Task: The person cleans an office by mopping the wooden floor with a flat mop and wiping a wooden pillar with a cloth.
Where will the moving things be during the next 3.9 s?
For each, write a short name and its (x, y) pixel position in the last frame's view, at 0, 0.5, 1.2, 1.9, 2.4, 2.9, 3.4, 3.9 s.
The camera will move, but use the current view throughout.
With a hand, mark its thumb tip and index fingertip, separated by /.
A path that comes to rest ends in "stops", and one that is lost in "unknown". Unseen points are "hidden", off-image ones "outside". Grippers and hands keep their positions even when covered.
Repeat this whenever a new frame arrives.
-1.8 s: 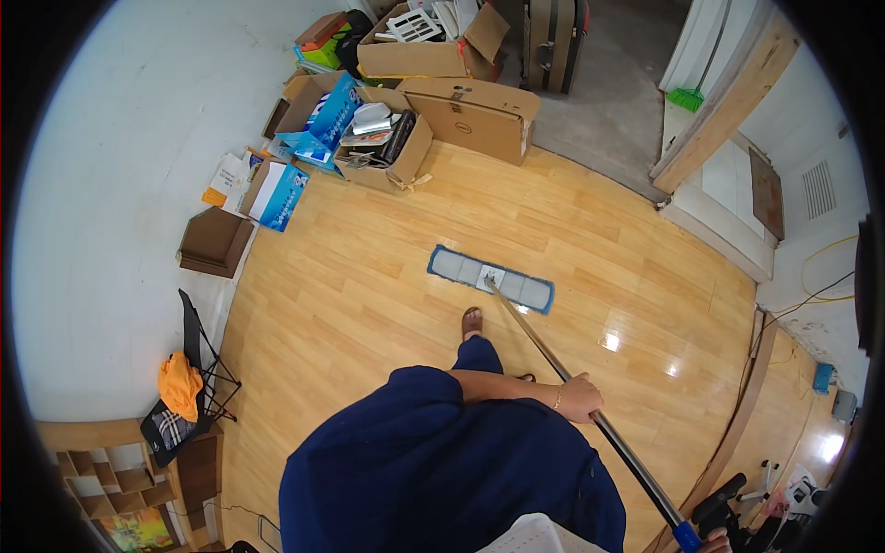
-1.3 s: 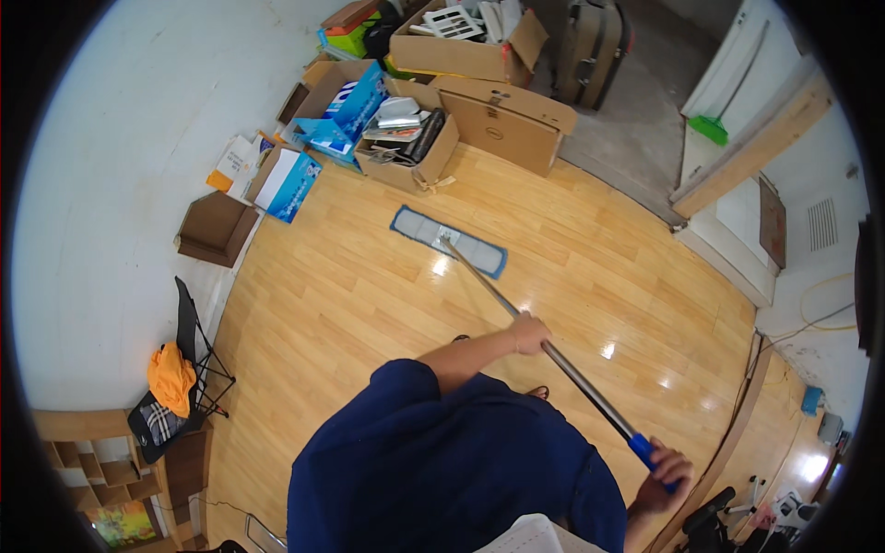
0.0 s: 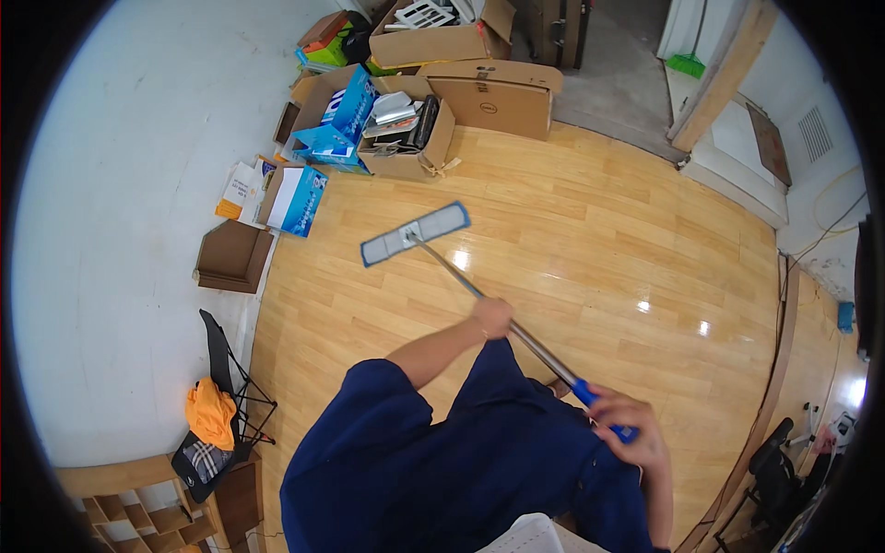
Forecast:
flat mop with metal pole and blue grip: (469, 286) (606, 389) (384, 301) (317, 297) (451, 368) (383, 337) (311, 316) (445, 390)
left hand: (508, 327)/(503, 322) (659, 456)/(655, 447) (452, 314)/(447, 310) (361, 316)/(357, 305) (543, 414)/(538, 408) (452, 372)/(455, 363) (345, 335)/(346, 325) (496, 415)/(499, 414)

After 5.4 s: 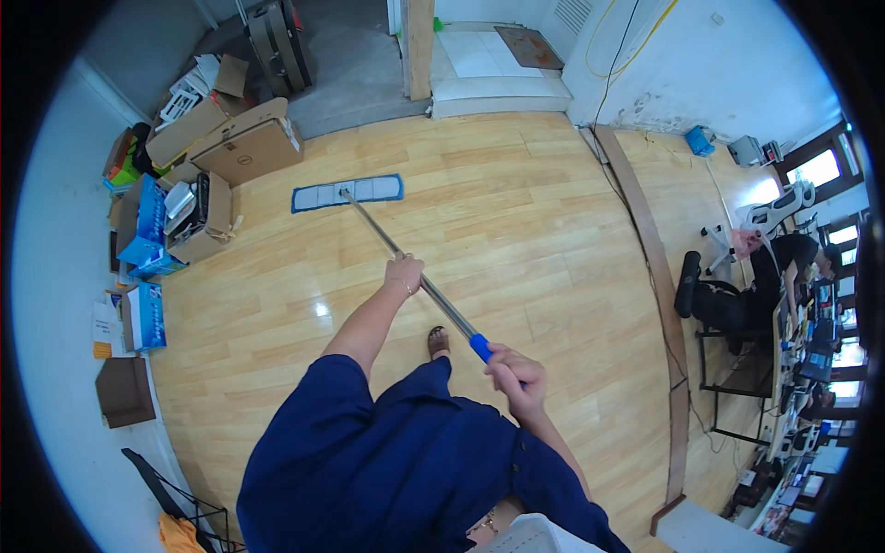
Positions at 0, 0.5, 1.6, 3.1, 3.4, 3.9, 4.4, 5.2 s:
flat mop with metal pole and blue grip: (389, 242) (551, 302) (621, 167) (557, 318) (620, 270) (638, 266) (546, 356) (614, 362)
left hand: (419, 276)/(419, 276) (583, 373)/(579, 370) (607, 209)/(612, 216) (473, 480)/(461, 462) (586, 350)/(582, 332) (605, 339)/(596, 325) (437, 517)/(430, 489) (550, 476)/(546, 458)
right hand: (498, 366)/(501, 384) (718, 489)/(702, 500) (628, 217)/(633, 205) (477, 407)/(476, 397) (564, 313)/(568, 303) (593, 299)/(596, 294) (458, 447)/(459, 433) (535, 410)/(540, 398)

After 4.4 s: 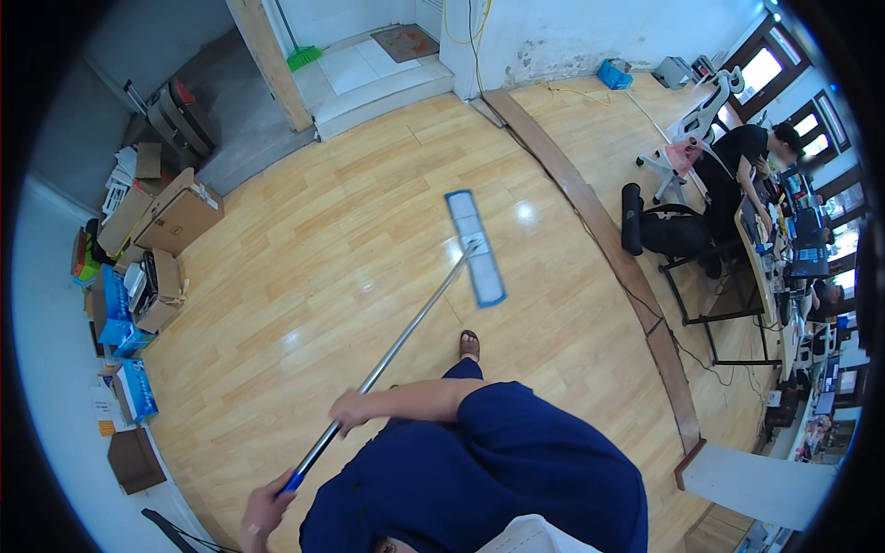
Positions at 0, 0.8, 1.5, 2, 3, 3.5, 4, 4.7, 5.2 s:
flat mop with metal pole and blue grip: (408, 330) (469, 319) (548, 280) (383, 425) (518, 372) (587, 327) (389, 455) outside (367, 461)
left hand: (295, 497)/(289, 471) (361, 454)/(356, 433) (498, 374)/(501, 380) outside (417, 492)/(418, 486) (585, 437)/(572, 443) outside outside (443, 403)/(431, 407)
right hand: (346, 438)/(349, 424) (402, 389)/(406, 375) (495, 310)/(508, 307) (340, 489)/(347, 473) (462, 397)/(467, 386) (544, 336)/(558, 336) (364, 461)/(374, 454) outside (599, 499)/(570, 484)

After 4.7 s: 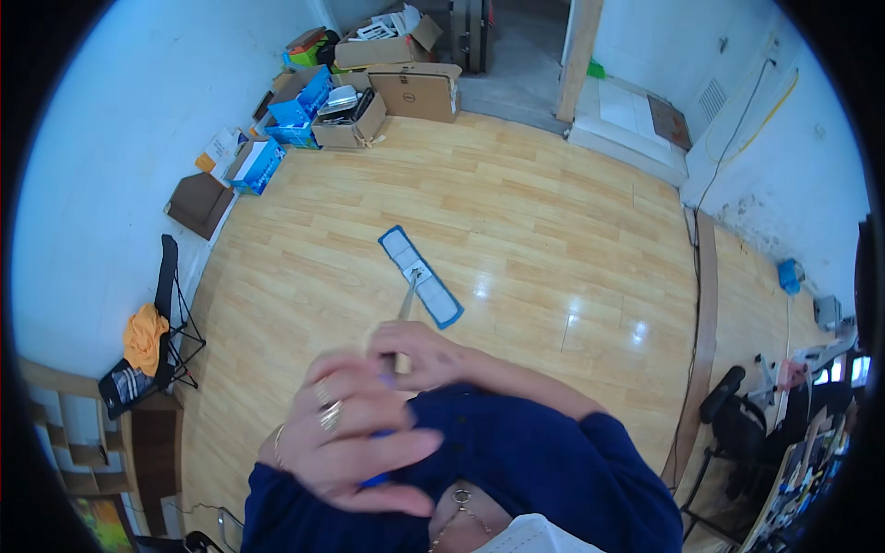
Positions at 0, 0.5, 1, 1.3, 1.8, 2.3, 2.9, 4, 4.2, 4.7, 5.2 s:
flat mop with metal pole and blue grip: (405, 310) (506, 335) (541, 353) (455, 301) (324, 235) (382, 285) (384, 302) (254, 228) (286, 242) (376, 290) (279, 251)
left hand: (432, 499)/(431, 438) (560, 364)/(549, 359) (607, 408)/(597, 397) (526, 346)/(515, 340) (357, 267)/(354, 263) (447, 325)/(444, 321) (456, 359)/(457, 351) (318, 293)/(303, 276) (345, 268)/(338, 244) (487, 333)/(483, 326) (337, 271)/(334, 264)
right hand: (381, 388)/(379, 365) (704, 444)/(681, 432) (758, 469)/(748, 452) (677, 386)/(645, 392) (357, 284)/(361, 297) (516, 352)/(512, 368) (532, 395)/(532, 374) (297, 244)/(295, 235) (362, 264)/(357, 251) (538, 325)/(541, 312) (343, 265)/(343, 259)

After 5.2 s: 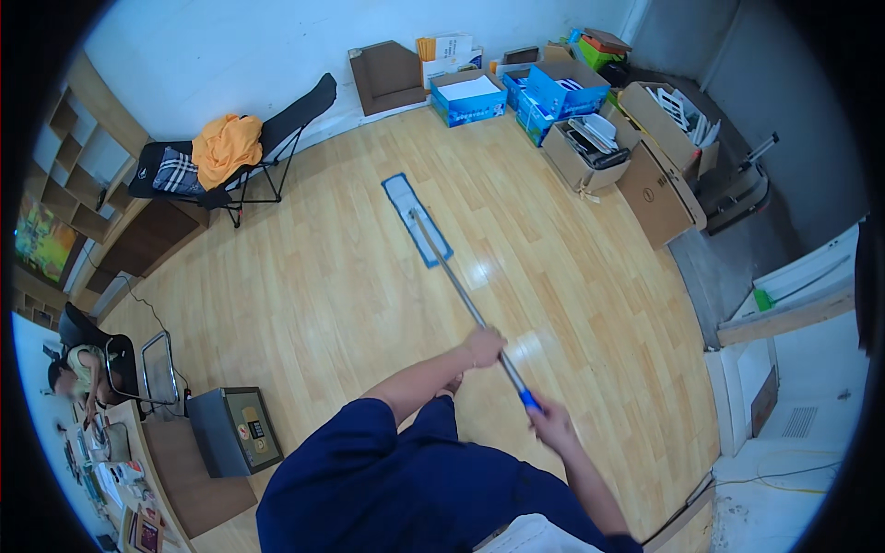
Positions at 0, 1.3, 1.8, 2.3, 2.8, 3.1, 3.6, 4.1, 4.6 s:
flat mop with metal pole and blue grip: (458, 286) (480, 408) (512, 528) (453, 431) (412, 355) (454, 468) outside outside outside
left hand: (495, 360)/(496, 349) (479, 463)/(480, 458) outside (464, 457)/(465, 452) (407, 363)/(411, 359) (437, 472)/(438, 466) outside outside outside
right hand: (528, 409)/(528, 391) outside outside outside (427, 507)/(438, 492) outside unknown

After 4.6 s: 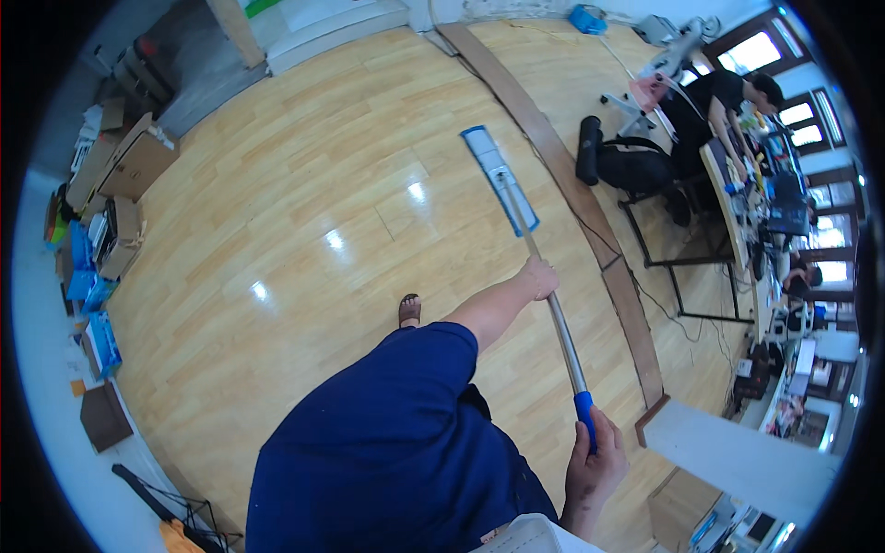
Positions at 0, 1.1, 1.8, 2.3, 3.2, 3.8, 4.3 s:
flat mop with metal pole and blue grip: (531, 245) (396, 444) (262, 479) (229, 487) (200, 481) (168, 479) (189, 474)
left hand: (544, 290)/(543, 289) (451, 396)/(445, 398) (301, 430)/(299, 429) (274, 459)/(277, 457) (217, 471)/(222, 472) (176, 472)/(179, 470) (208, 466)/(212, 462)
right hand: (587, 429)/(597, 412) (611, 475)/(608, 463) (336, 517)/(328, 511) (290, 492)/(279, 484) (284, 446)/(283, 432) (224, 486)/(220, 472) (212, 487)/(204, 472)

